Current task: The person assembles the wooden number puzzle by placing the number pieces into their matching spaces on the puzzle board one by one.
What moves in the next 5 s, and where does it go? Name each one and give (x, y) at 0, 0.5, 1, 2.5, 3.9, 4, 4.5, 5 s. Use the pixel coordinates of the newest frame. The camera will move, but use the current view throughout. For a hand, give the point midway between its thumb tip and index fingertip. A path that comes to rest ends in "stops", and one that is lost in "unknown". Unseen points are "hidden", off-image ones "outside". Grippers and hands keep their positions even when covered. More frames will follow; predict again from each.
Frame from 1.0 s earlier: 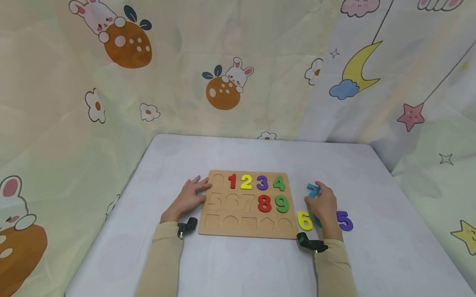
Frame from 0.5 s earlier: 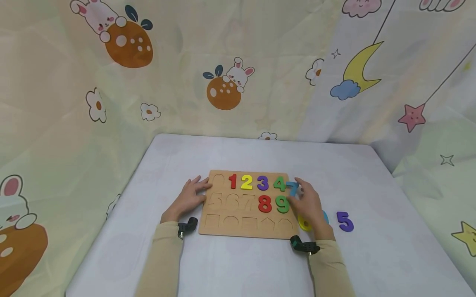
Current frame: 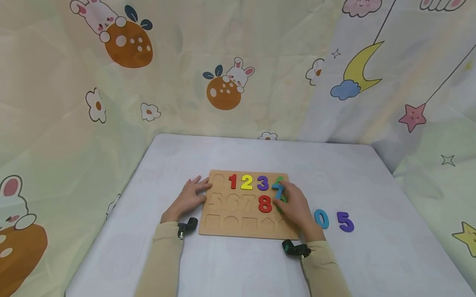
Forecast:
blue number 7 piece: (279, 191) (268, 193) (254, 198) (249, 203) stops
right hand: (279, 191) (267, 195) (253, 200) (266, 194) (303, 211) (303, 214) (305, 222) (305, 218)

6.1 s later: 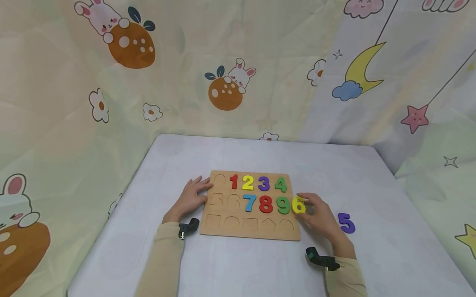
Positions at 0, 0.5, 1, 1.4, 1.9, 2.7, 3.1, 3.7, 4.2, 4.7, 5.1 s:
yellow number 6 piece: (298, 205) (289, 202) (275, 200) (272, 198) (257, 198) (238, 203) (234, 203) stops
right hand: (299, 207) (289, 203) (276, 200) (272, 199) (257, 199) (237, 205) (233, 205) (233, 202) (239, 198) (261, 192) (279, 193)

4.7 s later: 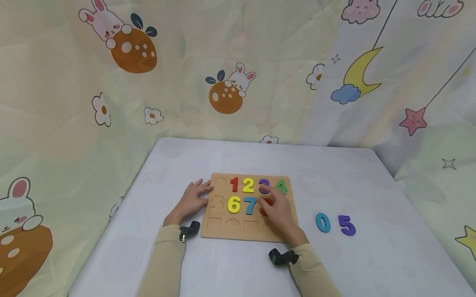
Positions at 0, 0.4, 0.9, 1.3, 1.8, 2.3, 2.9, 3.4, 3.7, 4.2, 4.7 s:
blue number 0 piece: (323, 223) (323, 223) (323, 223) (323, 223) (323, 223) (323, 223) (314, 219) (311, 217) (304, 213) (287, 205) (271, 198)
right hand: (261, 194) (279, 195) (304, 196) (317, 199) (319, 207) (321, 213) (315, 218) (312, 216) (305, 212) (287, 203) (270, 197)

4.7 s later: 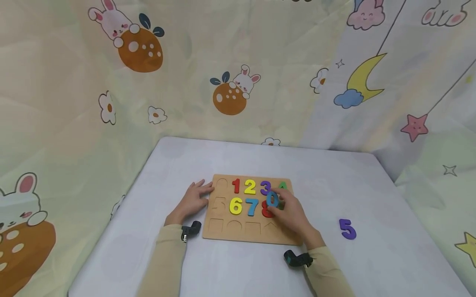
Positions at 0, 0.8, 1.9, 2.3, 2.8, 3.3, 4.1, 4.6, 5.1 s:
blue number 0 piece: (273, 200) (253, 191) (234, 186) (227, 187) (225, 186) stops
right hand: (272, 199) (252, 190) (232, 186) (226, 186) (223, 185) (220, 184) (230, 183) (247, 184) (266, 189)

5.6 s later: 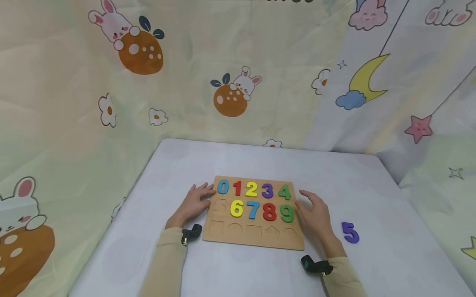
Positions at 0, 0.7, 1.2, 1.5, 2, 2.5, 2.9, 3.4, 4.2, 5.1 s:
purple number 5 piece: (350, 233) (350, 233) (350, 233) (350, 233) (350, 232) (350, 233) (347, 230) (344, 226) (341, 222) (290, 205)
right hand: (301, 197) (327, 202) (350, 213) (360, 218) (361, 226) (352, 233) (349, 229) (349, 228) (343, 221) (290, 205)

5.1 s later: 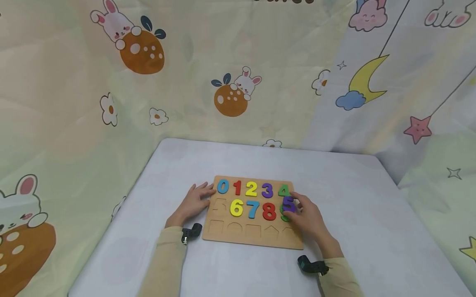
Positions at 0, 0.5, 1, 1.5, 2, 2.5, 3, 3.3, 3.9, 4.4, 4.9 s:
purple number 5 piece: (289, 205) (267, 204) (242, 205) (227, 205) (220, 207) stops
right hand: (290, 204) (266, 204) (242, 205) (225, 205) (218, 208) (217, 207) (219, 206) (222, 206) (277, 199) (287, 202) (289, 202)

